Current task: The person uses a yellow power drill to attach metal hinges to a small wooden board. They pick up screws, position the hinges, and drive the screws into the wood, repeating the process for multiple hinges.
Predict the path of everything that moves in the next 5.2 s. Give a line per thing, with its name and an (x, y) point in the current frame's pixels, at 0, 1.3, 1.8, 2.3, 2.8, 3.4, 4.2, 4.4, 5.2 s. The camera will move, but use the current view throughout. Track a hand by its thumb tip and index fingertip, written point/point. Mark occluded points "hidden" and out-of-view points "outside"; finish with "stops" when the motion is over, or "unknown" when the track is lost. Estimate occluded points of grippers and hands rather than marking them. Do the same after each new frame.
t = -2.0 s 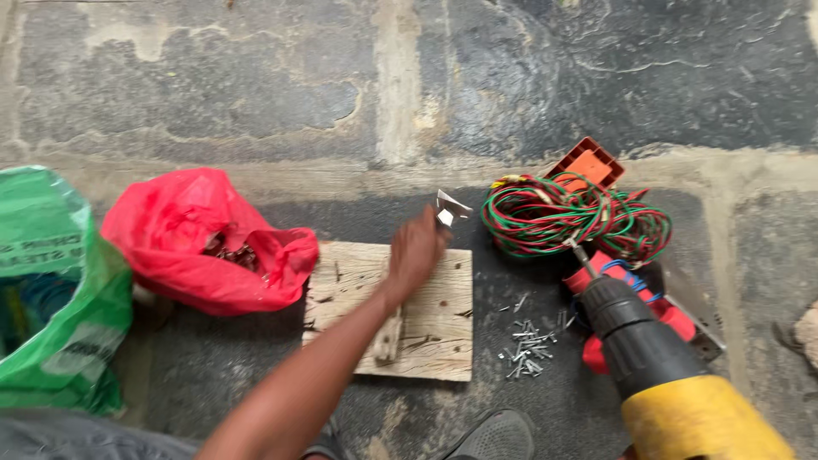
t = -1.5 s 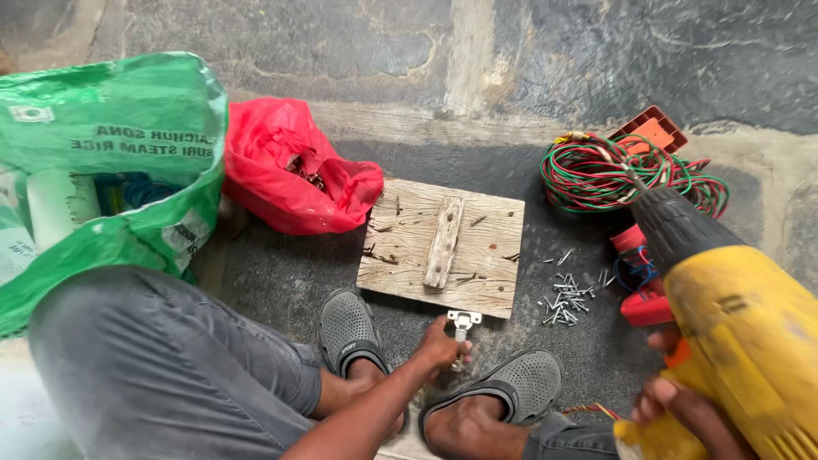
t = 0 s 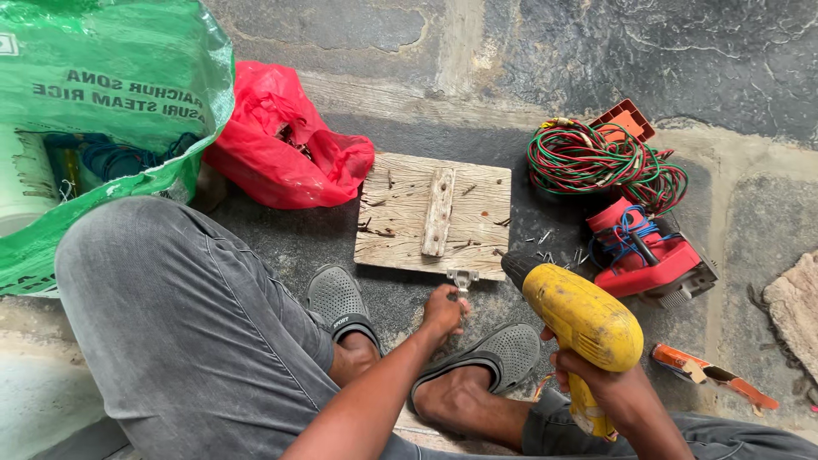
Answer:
yellow power drill: (578, 319) (566, 305) (567, 302) (556, 302) (554, 304) (573, 298) (557, 310) (566, 304) (558, 300)
small screw: hidden hidden hidden hidden hidden (464, 249) (476, 237) (478, 234) hidden
left hand: (463, 302)/(459, 289) (471, 296)/(452, 294) (467, 294)/(456, 295) (470, 294)/(453, 309) (473, 248)/(471, 248) (452, 243)/(456, 241) (467, 233)/(477, 231) (468, 233)/(494, 235) (471, 282)/(458, 296)
right hand: (555, 360)/(547, 335) (544, 340)/(537, 327) (544, 336)/(537, 323) (532, 322)/(526, 314) (530, 327)/(524, 314) (542, 328)/(526, 317) (529, 342)/(518, 327) (534, 338)/(522, 321) (537, 331)/(526, 321)

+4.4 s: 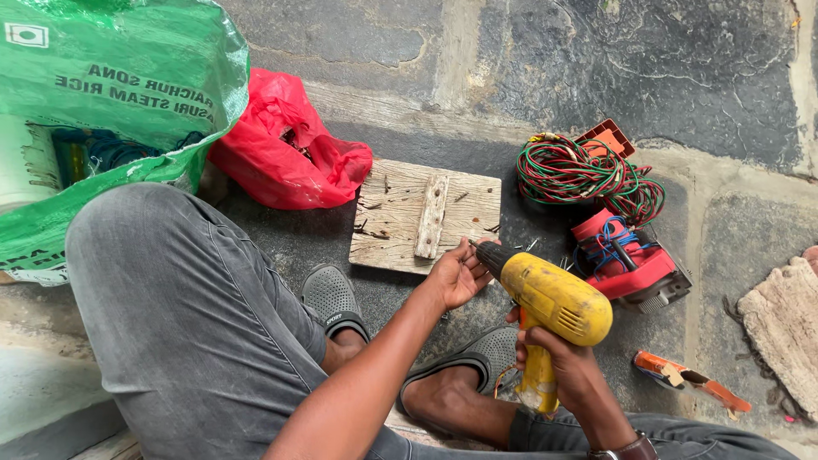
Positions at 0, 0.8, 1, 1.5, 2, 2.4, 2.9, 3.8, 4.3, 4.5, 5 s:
yellow power drill: (552, 302) (544, 301) (553, 301) (550, 303) (543, 303) (534, 301) (521, 297) (545, 285) stops
metal cabinet hinge: (448, 296) (454, 279) (457, 280) (463, 289) (463, 291) (462, 292) (463, 291) (464, 290) (466, 291) (469, 291) (474, 294)
left hand: (461, 240)/(485, 243) (462, 288)/(449, 302) (464, 286)/(451, 308) (471, 289)/(456, 308) (472, 292)/(458, 307) (472, 293)/(455, 310) (472, 291)/(456, 306) (472, 291)/(453, 306) (476, 292)/(456, 306) (477, 292)/(458, 309) (481, 296)/(471, 282)
right hand: (523, 331)/(512, 317) (524, 329)/(515, 321) (532, 327)/(524, 319) (530, 327)/(523, 317) (524, 328)/(518, 315) (515, 329)/(511, 323) (504, 328)/(511, 322) (526, 313)/(515, 313) (525, 308)/(519, 301) (522, 311)/(519, 298) (528, 313)/(524, 305)

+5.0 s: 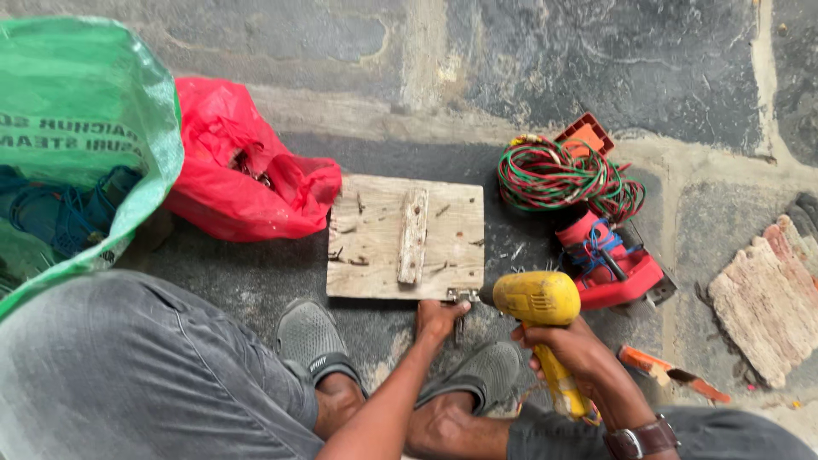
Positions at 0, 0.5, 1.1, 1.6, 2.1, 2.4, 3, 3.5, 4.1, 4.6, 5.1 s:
yellow power drill: (537, 303) (523, 256) (555, 231) (593, 259) (597, 286) (628, 282) (660, 285) (663, 276) (661, 273) (670, 270) (677, 272)
metal cabinet hinge: (461, 305) (453, 252) (432, 240) (440, 240) (391, 199) (370, 165) (390, 140) (386, 140) (389, 140) (398, 156) (431, 225)
small wooden board: (406, 238) (390, 187) (365, 160) stops
small screw: hidden hidden hidden hidden hidden (430, 170) (435, 163) (440, 155) (447, 153) (464, 121) (501, 126)
left hand: (469, 308)/(456, 291) (458, 251)/(449, 250) (438, 233)/(435, 236) (447, 231)/(449, 235) (426, 189)/(422, 202) (419, 170)/(414, 166) (443, 167)/(440, 167) (434, 144)/(440, 150) (441, 151)/(444, 137) (436, 129)/(431, 106) (433, 228)/(437, 226)
right hand: (525, 335)/(519, 324) (514, 291)/(516, 285) (542, 263)/(532, 251) (569, 296)/(555, 271) (555, 331)/(543, 283) (590, 324)/(571, 255) (601, 336)/(571, 253) (602, 333)/(568, 249) (606, 333)/(566, 244) (632, 340)/(584, 240) (629, 340)/(588, 296)

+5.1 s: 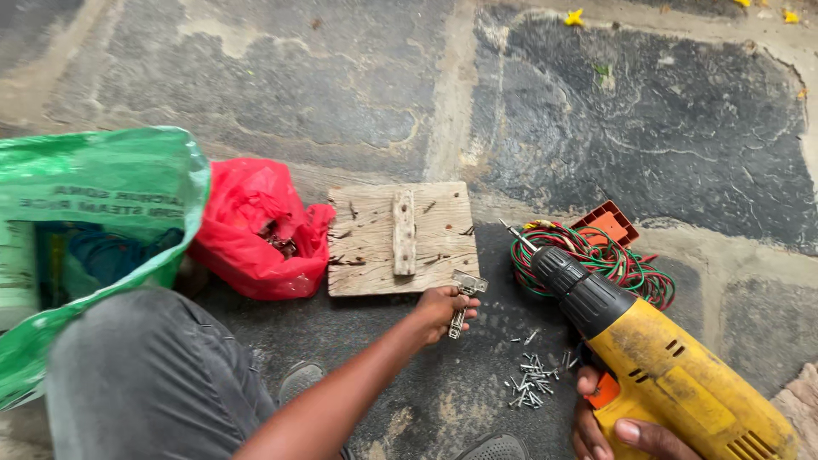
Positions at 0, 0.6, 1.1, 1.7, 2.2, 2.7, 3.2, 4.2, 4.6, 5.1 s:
yellow power drill: (671, 374) (646, 355) (593, 335) (571, 324) (567, 321) (541, 308) (526, 285) (635, 351) (620, 349) (641, 358)
metal cabinet hinge: (464, 295) (472, 303) (473, 302) (475, 301) (475, 300) (474, 301) (476, 301) (472, 304) (445, 276) (411, 249)
small screw: (506, 225) (499, 252) (488, 276) (481, 282) (480, 282) hidden hidden hidden hidden hidden
left hand: (465, 298)/(470, 296) (475, 299)/(479, 303) (477, 297)/(482, 302) (479, 296)/(483, 301) (479, 295)/(484, 301) (479, 296)/(483, 301) (480, 296)/(485, 301) (477, 282)/(484, 294) (454, 254)/(456, 263) (437, 245)/(437, 241)
right hand: (622, 438)/(587, 387) (604, 397)/(592, 347) (564, 364)/(549, 351) (548, 353)/(537, 346) (545, 350)/(534, 343) (523, 339)/(521, 325) (512, 322)/(514, 315) (601, 390)/(589, 361) (587, 385)/(568, 371) (599, 404)/(583, 341)

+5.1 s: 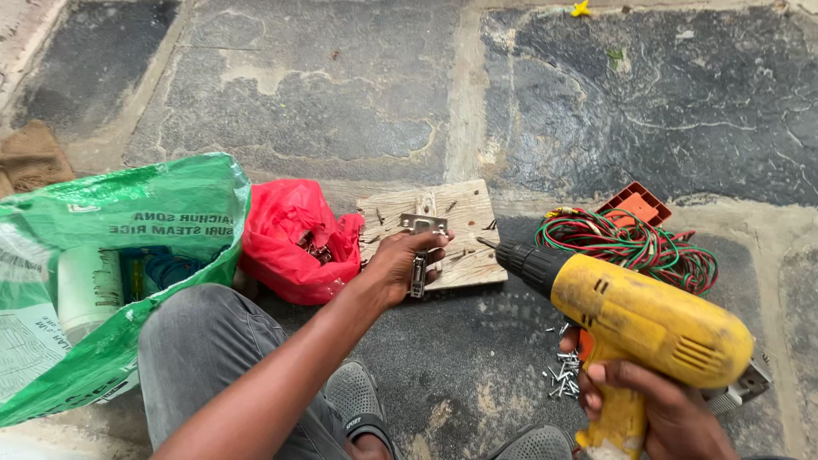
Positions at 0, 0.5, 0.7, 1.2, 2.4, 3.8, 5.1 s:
yellow power drill: (639, 322) (619, 329) (618, 328) (573, 346) (588, 338) (578, 337) (508, 363)
metal cabinet hinge: (421, 244) (417, 244) (422, 243) (426, 243) (405, 231) (394, 234) (432, 242)
left hand: (442, 238)/(445, 235) (434, 234)/(441, 230) (437, 227)/(445, 231) (433, 223)/(442, 229) (421, 231)/(438, 228) (426, 236)/(432, 232) (443, 216)/(467, 215)
right hand: (598, 368)/(584, 313) (575, 382)/(567, 317) (575, 383)/(568, 315) (533, 369)/(550, 303) (550, 380)/(558, 315) (535, 385)/(539, 315) (521, 369)/(533, 304)

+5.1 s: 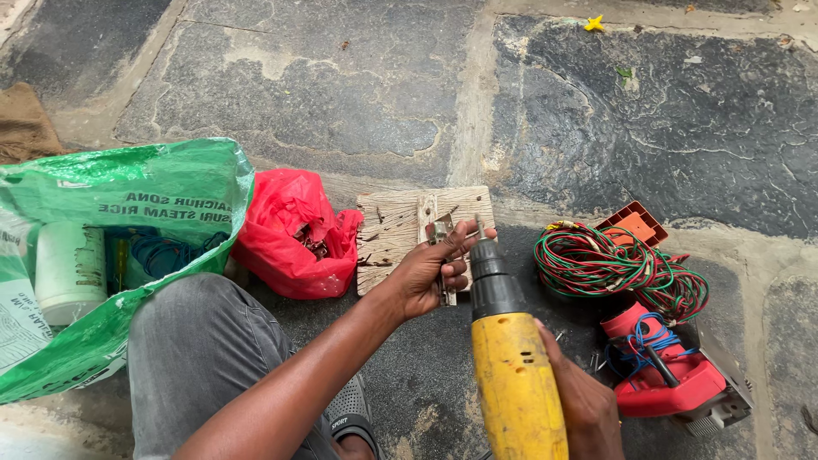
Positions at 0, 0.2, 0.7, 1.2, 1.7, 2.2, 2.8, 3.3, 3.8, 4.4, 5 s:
yellow power drill: (516, 377) (531, 372) (628, 361) (594, 369) (492, 390) (517, 391) (544, 409) (551, 407) (534, 408) (530, 400) (528, 395)
metal cabinet hinge: (444, 249) (433, 245) (424, 244) (426, 240) (441, 242) (457, 273) (496, 316) stops
small screw: (478, 218) hidden hidden hidden (478, 210) (509, 249) (533, 278) (527, 289) (504, 302) stops
left hand: (458, 224)/(479, 225) (457, 230)/(478, 227) (448, 227)/(459, 228) (451, 222)/(464, 225) (466, 221)/(495, 211) (463, 250)/(466, 251) (498, 313)/(502, 314) stops
right hand: (527, 384)/(545, 320) (535, 378)/(556, 318) (603, 397)/(596, 321) (568, 392)/(569, 325) (532, 391)/(532, 344) (558, 397)/(560, 354) (579, 432)/(582, 383) (570, 429)/(579, 379) (553, 426)/(551, 367) (541, 420)/(544, 356) (539, 416)/(541, 350)

